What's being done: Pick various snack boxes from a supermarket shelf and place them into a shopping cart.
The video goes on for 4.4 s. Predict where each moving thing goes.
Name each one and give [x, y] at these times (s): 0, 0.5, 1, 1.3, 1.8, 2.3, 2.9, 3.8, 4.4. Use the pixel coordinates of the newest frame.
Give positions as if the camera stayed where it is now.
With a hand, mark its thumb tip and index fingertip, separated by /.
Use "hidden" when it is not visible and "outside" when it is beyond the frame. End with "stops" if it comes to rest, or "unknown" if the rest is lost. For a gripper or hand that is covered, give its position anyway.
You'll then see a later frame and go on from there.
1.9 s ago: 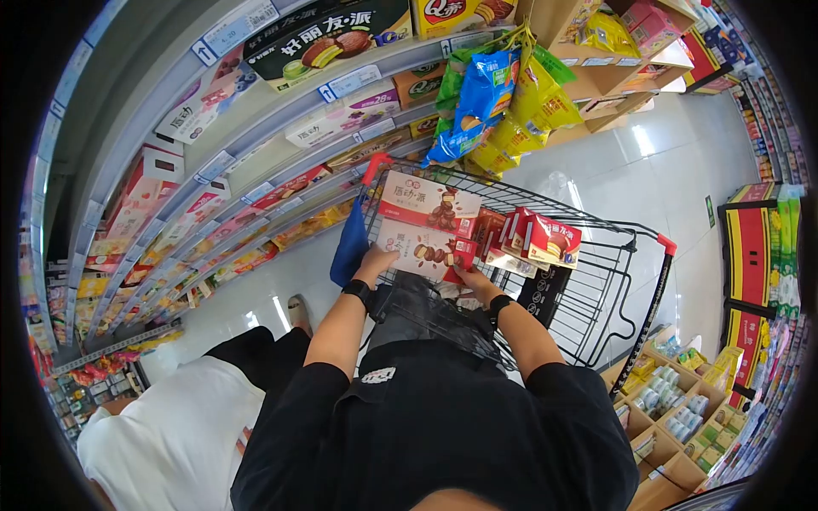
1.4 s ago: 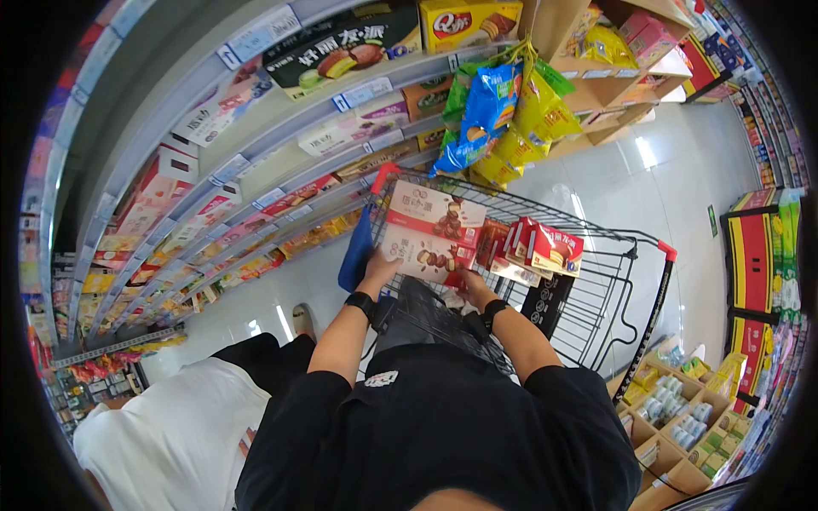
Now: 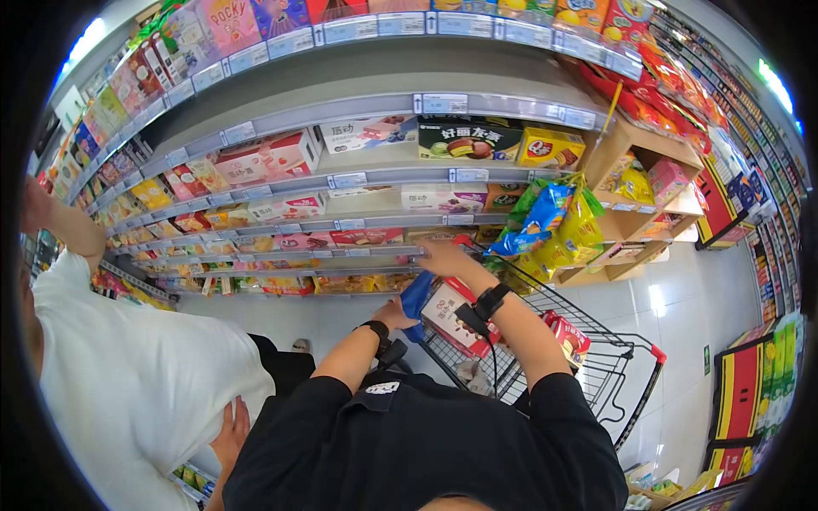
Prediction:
white blueberry cake box: [368, 133] [363, 135] [366, 138] [365, 140] [365, 146] stops
left hand: [416, 323]/[397, 297] [383, 209]/[382, 204] [339, 147]/[314, 132] [348, 143]/[326, 131] [343, 148]/[306, 145] [341, 158]/[305, 150] [341, 162]/[305, 144] [346, 167]/[330, 135] [345, 169]/[330, 136]
right hand: [418, 263]/[418, 248] [402, 151]/[404, 132] [403, 119]/[407, 105] [389, 121]/[392, 111] [398, 136]/[407, 120] [387, 136]/[404, 110] [379, 124]/[393, 106] unknown

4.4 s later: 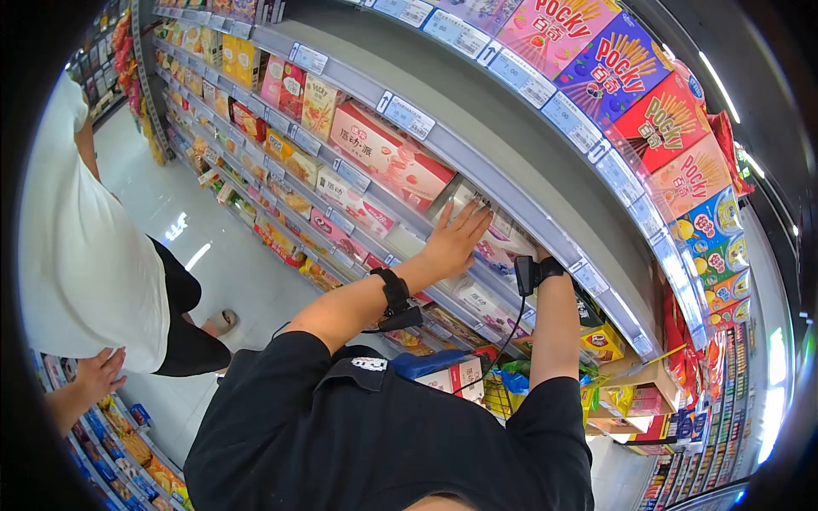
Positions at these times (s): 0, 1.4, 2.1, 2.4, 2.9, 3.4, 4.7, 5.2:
white blueberry cake box: [492, 234] [507, 248] [504, 239] [506, 238] [508, 244] [505, 237] [439, 416] [455, 471]
left hand: [470, 254]/[489, 217] [498, 228]/[488, 194] [477, 235]/[485, 200] [478, 236]/[485, 200] [496, 230]/[492, 196] [487, 240]/[494, 193] [423, 380]/[435, 368] [448, 449]/[445, 438]

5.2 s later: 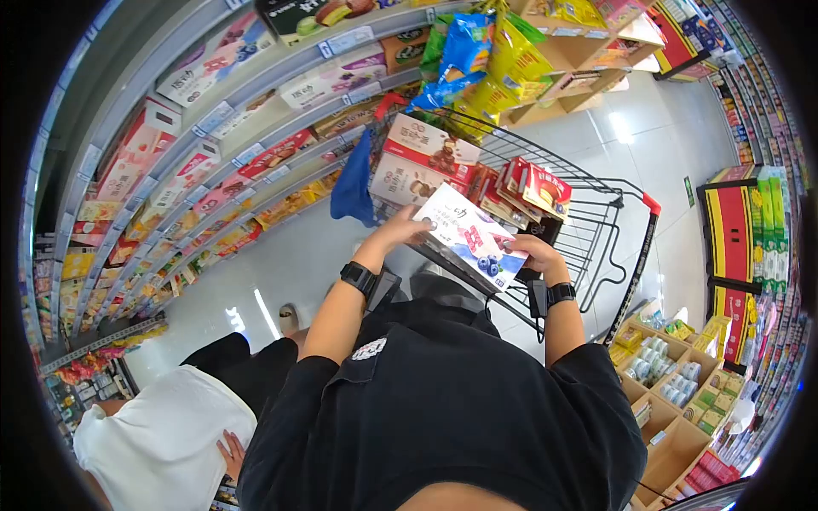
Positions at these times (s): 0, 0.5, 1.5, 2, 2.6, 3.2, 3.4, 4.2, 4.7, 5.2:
white blueberry cake box: [470, 236] [440, 215] [416, 183] [423, 199] stops
white blueberry cake box: [217, 61] [217, 61] [217, 61] [217, 61] [217, 65] [193, 78] [200, 72] [204, 108] [387, 190] [451, 184]
left hand: [433, 225]/[428, 214] [405, 205]/[398, 195] [382, 183]/[372, 174] [185, 111]/[170, 108] [184, 87]/[165, 89] [164, 98]/[137, 103] [160, 101]/[134, 109] [163, 176]/[140, 175] [338, 193]/[313, 179] [427, 175]/[400, 155]
right hand: [510, 243]/[504, 244] [485, 217]/[477, 217] [428, 179]/[447, 165] [220, 77]/[217, 54] [211, 37]/[220, 23] [204, 38]/[218, 11] [209, 51]/[227, 11] [242, 99]/[255, 37] [437, 196]/[463, 160] [502, 183]/[495, 183]

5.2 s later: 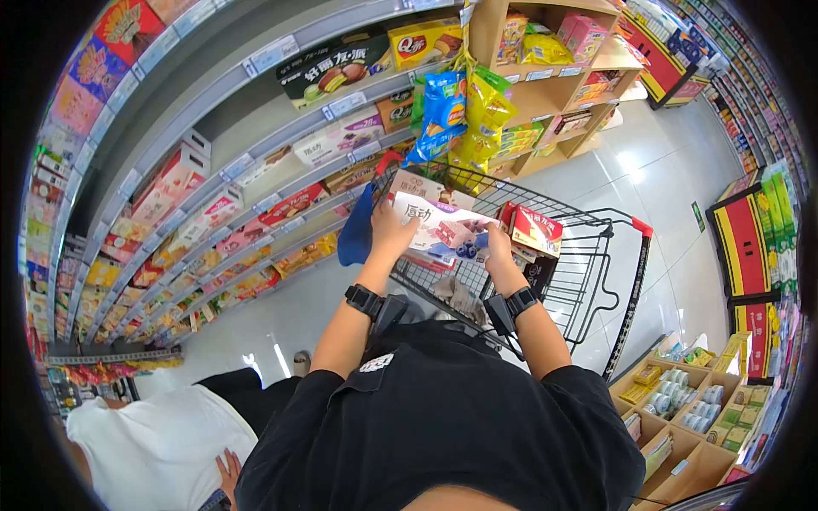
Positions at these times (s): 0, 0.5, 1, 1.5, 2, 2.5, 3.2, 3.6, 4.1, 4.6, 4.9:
white blueberry cake box: [441, 229] [439, 196] [434, 211] [434, 212] [433, 203] stops
dark green Orion pie box: [335, 72] [335, 72] [335, 72] [335, 72] [335, 72] [335, 72] [329, 74] [326, 76] [323, 79] [308, 88] [304, 89]
left hand: [414, 218]/[391, 202] [404, 191]/[399, 178] [402, 187]/[396, 180] [405, 194]/[397, 176] [399, 218]/[386, 199] [353, 205]/[349, 198] [285, 109]/[267, 93] [295, 94]/[276, 75] [288, 99]/[276, 82] [265, 115]/[249, 99] [260, 122]/[242, 107]
right hand: [486, 223]/[481, 225] [472, 197]/[475, 191] [467, 200]/[473, 203] [457, 208]/[470, 207] [458, 218]/[471, 208] [393, 199]/[391, 193] [349, 56]/[371, 30] [335, 54]/[355, 33] [340, 61]/[358, 30] [328, 70]/[343, 43] [331, 77]/[345, 47]

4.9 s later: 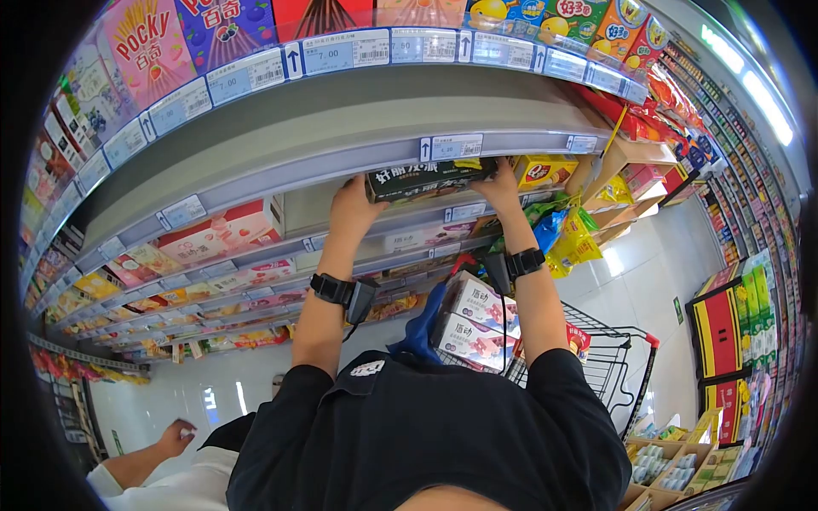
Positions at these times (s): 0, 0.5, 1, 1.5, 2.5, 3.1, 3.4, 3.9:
dark green Orion pie box: [431, 180] [434, 185] [437, 206] [529, 285] [556, 342] [534, 391] [525, 399] [523, 395]
left hand: [386, 205]/[364, 175] [394, 211]/[362, 170] [397, 232]/[361, 185] [488, 315]/[459, 266] [545, 344]/[518, 327] [536, 385]/[518, 369] [528, 391]/[507, 376] [521, 392]/[505, 372]
right hand: [471, 182]/[489, 154] [470, 197]/[495, 169] [492, 232]/[517, 194] [573, 318]/[606, 276] [582, 349]/[598, 330] [563, 385]/[555, 388] [551, 389]/[546, 399] [553, 388]/[546, 401]

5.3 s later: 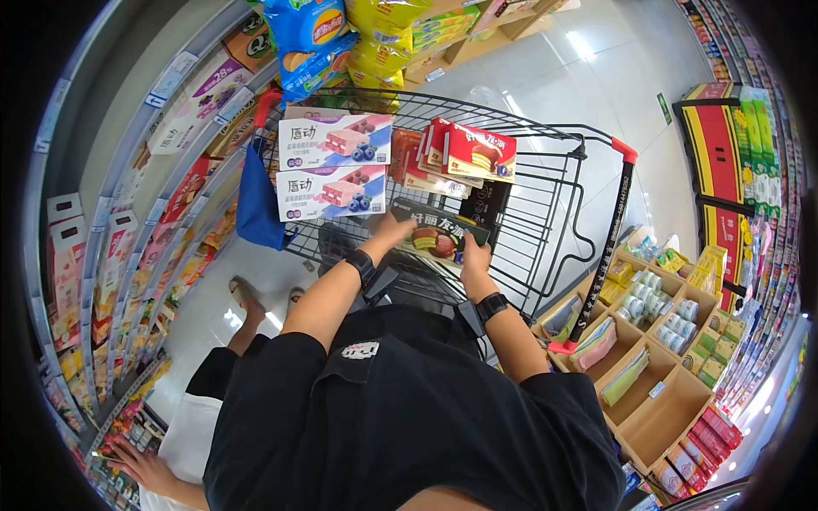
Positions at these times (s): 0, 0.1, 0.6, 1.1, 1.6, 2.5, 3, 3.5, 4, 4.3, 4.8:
dark green Orion pie box: [436, 234] [436, 231] [431, 223] [431, 211] [429, 203] [423, 207] [423, 207] [423, 207] [423, 207] hidden hidden
white cloth: hidden hidden hidden hidden hidden [411, 241] [410, 246] [396, 268] [376, 317] [444, 332] [596, 355]
left hand: [413, 224]/[393, 208] [414, 220]/[388, 206] [412, 212]/[400, 212] [403, 200]/[390, 193] [406, 196]/[390, 187] [398, 221]/[395, 225] [395, 232]/[388, 242] [359, 273]/[354, 259] [325, 309]/[332, 283] [389, 332]/[404, 313] [558, 352]/[583, 315]
right hand: [468, 231]/[478, 240] [465, 233]/[479, 235] [459, 230]/[479, 223] [456, 222]/[473, 218] [447, 222]/[461, 216] [421, 258]/[422, 253] [431, 259]/[436, 246] [416, 252]/[428, 250] [412, 315]/[403, 320] [501, 362]/[496, 339] [649, 351]/[637, 336]

